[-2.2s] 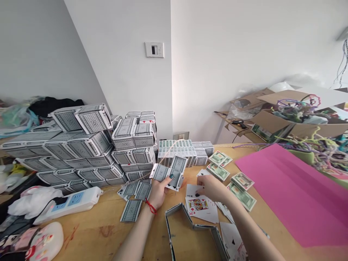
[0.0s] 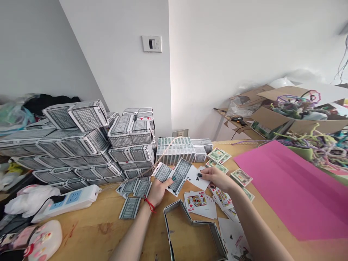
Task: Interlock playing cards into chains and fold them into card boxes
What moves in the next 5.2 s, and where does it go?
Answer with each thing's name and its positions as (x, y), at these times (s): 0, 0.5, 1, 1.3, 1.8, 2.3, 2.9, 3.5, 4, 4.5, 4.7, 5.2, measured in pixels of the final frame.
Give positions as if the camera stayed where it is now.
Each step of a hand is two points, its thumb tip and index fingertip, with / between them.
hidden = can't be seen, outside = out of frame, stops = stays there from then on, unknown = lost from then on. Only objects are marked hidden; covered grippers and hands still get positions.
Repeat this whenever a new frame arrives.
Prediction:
chain of interlocked playing cards: (172, 175) (173, 176) (173, 177) (174, 175) (175, 188) (175, 190) (175, 190) (175, 191) stops
clubs playing card: (197, 178) (196, 178) (194, 178) (195, 172) (189, 175) (188, 175) stops
left hand: (174, 178)/(174, 168) (174, 179)/(174, 171) (174, 180)/(175, 172) (174, 183)/(177, 171) (174, 176)/(178, 171) (174, 179)/(180, 175) stops
right hand: (198, 175)/(203, 183) (196, 173)/(199, 181) (193, 170)/(194, 178) (193, 170)/(193, 170) (187, 174)/(188, 174) (190, 173)/(192, 176) (191, 172)/(192, 179) (191, 173)/(192, 179) (189, 174)/(192, 182) (188, 174)/(188, 178) (188, 175)/(190, 178) (188, 175)/(191, 176)

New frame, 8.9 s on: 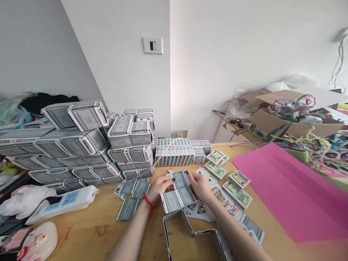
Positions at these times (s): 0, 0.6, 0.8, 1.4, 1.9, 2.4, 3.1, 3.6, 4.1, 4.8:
chain of interlocked playing cards: (178, 194) (177, 195) (176, 195) (176, 196) (179, 199) (177, 191) (180, 181) stops
left hand: (177, 180)/(180, 182) (176, 180)/(179, 182) (175, 180)/(178, 181) (176, 181)/(178, 184) (179, 182)/(182, 187) (174, 177)/(176, 177) (169, 173)/(170, 176) (173, 176)/(173, 173) (170, 175)/(169, 166) (170, 175)/(165, 164)
right hand: (188, 173)/(193, 185) (190, 171)/(190, 184) (190, 177)/(193, 181) (183, 180)/(188, 183) (184, 176)/(189, 182) (181, 187)/(180, 171) (186, 175)/(189, 182) (188, 173)/(189, 175) (189, 171)/(190, 178) (188, 172)/(190, 181)

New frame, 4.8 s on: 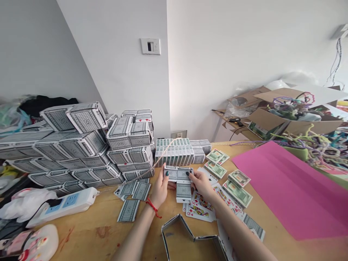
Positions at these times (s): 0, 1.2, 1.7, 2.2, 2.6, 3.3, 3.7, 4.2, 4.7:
chain of interlocked playing cards: (180, 179) (175, 177) (175, 178) (176, 179) (178, 180) (169, 176) (170, 177) stops
red face playing card: (202, 202) (202, 202) (202, 202) (202, 202) (202, 202) (194, 205) (187, 184) (181, 188) (182, 187)
left hand: (170, 176)/(164, 164) (165, 174)/(168, 165) (165, 174)/(169, 165) (169, 176)/(171, 167) (170, 177)/(171, 168) (168, 177)/(166, 170) (168, 183)/(166, 167) (169, 178)/(167, 170) (168, 176)/(167, 169)
right hand: (188, 173)/(190, 181) (189, 176)/(188, 181) (187, 179)/(189, 183) (187, 180)/(188, 183) (189, 172)/(189, 179) (202, 211)/(198, 192) (190, 182)/(190, 185) (185, 194)/(182, 193) (186, 191)/(184, 191)

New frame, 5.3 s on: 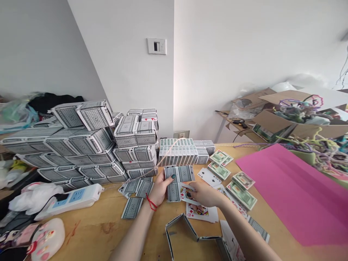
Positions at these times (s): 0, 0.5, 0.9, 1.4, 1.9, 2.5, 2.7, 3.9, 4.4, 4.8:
red face playing card: (189, 194) (188, 194) (189, 194) (187, 183) (186, 186) (185, 189) (185, 190) (188, 169) stops
left hand: (174, 177)/(174, 170) (174, 177)/(174, 169) (176, 177)/(175, 170) (170, 173)/(167, 165) (172, 175)/(170, 165) (175, 177)/(174, 170) (175, 176)/(173, 169) (173, 174)/(173, 174) (173, 176)/(173, 176) (173, 175)/(174, 173)
right hand: (193, 196)/(185, 196) (193, 195)/(185, 195) (191, 197)/(183, 195) (188, 180)/(190, 188) (185, 183)/(184, 188) (182, 185)/(187, 197) (181, 185)/(186, 196) (192, 173)/(191, 176) stops

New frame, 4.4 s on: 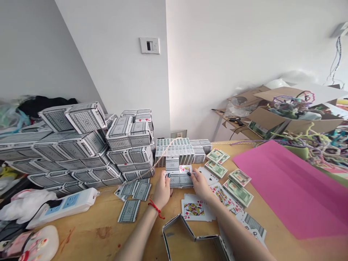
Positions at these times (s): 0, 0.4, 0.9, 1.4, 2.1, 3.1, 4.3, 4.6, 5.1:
chain of interlocked playing cards: (176, 175) (175, 175) (171, 170) (171, 174) (170, 170) (176, 172) stops
red face playing card: (185, 170) (184, 170) (182, 173) (180, 178) (180, 175) (183, 181) (180, 185) (179, 182) hidden
left hand: (170, 177)/(170, 177) (170, 176)/(170, 174) (175, 178)/(174, 171) (172, 178)/(173, 172) (171, 178)/(169, 169) (172, 179)/(171, 170) (176, 179)/(174, 172) (176, 180)/(176, 172) (179, 182)/(174, 175)
right hand: (189, 173)/(188, 176) (189, 172)/(188, 177) (183, 177)/(180, 175) (183, 181)/(178, 178) (183, 177)/(182, 178) (185, 181)/(184, 184) (179, 185)/(178, 189) (176, 184)/(179, 190) (175, 188)/(178, 196)

